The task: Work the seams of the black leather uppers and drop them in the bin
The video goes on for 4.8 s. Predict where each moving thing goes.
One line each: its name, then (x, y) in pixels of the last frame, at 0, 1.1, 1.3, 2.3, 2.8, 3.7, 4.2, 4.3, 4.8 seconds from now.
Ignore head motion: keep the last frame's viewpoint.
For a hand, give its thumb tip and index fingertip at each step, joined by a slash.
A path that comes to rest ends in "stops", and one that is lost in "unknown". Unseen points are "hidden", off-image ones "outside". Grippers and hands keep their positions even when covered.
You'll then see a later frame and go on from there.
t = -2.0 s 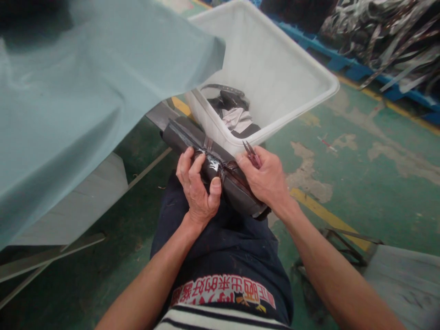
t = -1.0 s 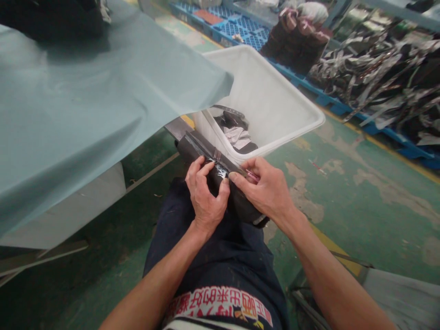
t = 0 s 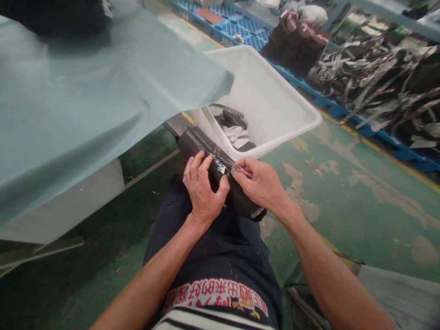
purple thread snips: (244, 171) (243, 171) (244, 170) (249, 168) (260, 167) stops
right hand: (235, 170)/(234, 174) (235, 171)/(234, 173) (235, 169)/(236, 174) (238, 166)/(240, 172) (251, 167)/(250, 175) stops

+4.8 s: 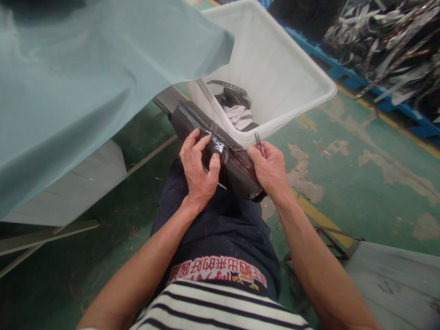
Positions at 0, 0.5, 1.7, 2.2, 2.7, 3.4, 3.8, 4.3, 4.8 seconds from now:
purple thread snips: (260, 146) (260, 145) (259, 144) (259, 144) (259, 145) (259, 144) (258, 142) (259, 144) (250, 136)
right hand: (249, 147)/(250, 155) (250, 147)/(250, 155) (251, 147)/(250, 157) (251, 147)/(252, 158) (251, 147)/(251, 158) (251, 146)/(252, 158) (250, 146)/(250, 158) (251, 142)/(251, 153) (234, 133)/(239, 142)

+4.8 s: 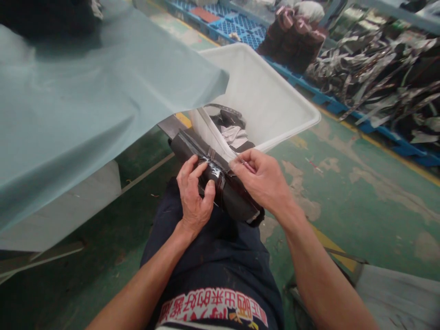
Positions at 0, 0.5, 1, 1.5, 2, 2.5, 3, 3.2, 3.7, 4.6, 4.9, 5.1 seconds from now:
purple thread snips: (246, 165) (244, 173) (240, 175) (241, 176) (243, 176) (248, 176) (253, 171) (253, 171) (253, 170) (256, 170) stops
left hand: (211, 182)/(206, 164) (212, 181)/(206, 164) (212, 181)/(207, 164) (211, 182)/(207, 165) (212, 183)/(207, 166) (212, 184)/(207, 166) (213, 185)/(207, 165) (213, 185)/(208, 165) (214, 184)/(208, 165) (214, 187)/(207, 166) stops
right hand: (231, 162)/(235, 169) (230, 174)/(235, 176) (230, 176)/(233, 177) (231, 177)/(234, 178) (231, 177)/(235, 179) (229, 178)/(236, 178) (236, 174)/(243, 178) (236, 174)/(242, 178) (235, 174)/(242, 178) (242, 172)/(246, 179) stops

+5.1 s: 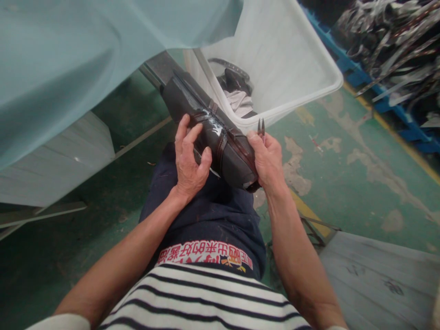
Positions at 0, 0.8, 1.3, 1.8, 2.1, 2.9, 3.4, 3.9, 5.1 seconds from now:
purple thread snips: (261, 131) (258, 138) (263, 129) (241, 135) (241, 133) (244, 136) (241, 135) (240, 134) (246, 131)
left hand: (210, 150)/(200, 125) (207, 136)/(196, 121) (225, 136)/(208, 103) (216, 136)/(207, 104) (217, 136)/(208, 103) (216, 138)/(208, 105) stops
right hand: (248, 133)/(247, 143) (246, 132)/(250, 140) (248, 122)/(252, 126) (230, 133)/(235, 132) (228, 131)/(233, 133) (235, 135)/(239, 144) (233, 135)/(238, 143) (232, 134)/(237, 141) (236, 131)/(243, 140)

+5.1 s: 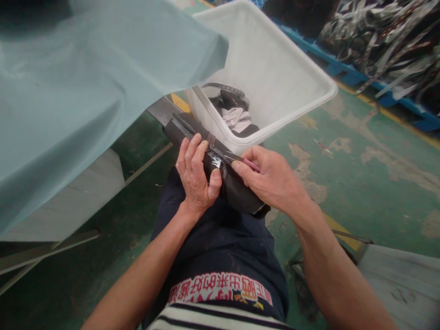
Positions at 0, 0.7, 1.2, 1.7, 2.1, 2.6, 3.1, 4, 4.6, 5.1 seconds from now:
purple thread snips: (245, 162) (257, 151) (257, 157) (257, 161) (241, 162) (234, 160) (231, 155) (244, 169) (240, 168) (239, 166)
right hand: (235, 163)/(243, 171) (244, 152)/(254, 164) (244, 156)/(249, 165) (242, 160)/(250, 159) (230, 163)/(236, 166) (225, 160)/(233, 164) (221, 156)/(232, 160) (236, 171)/(238, 176) (233, 170)/(236, 175) (233, 168)/(234, 174)

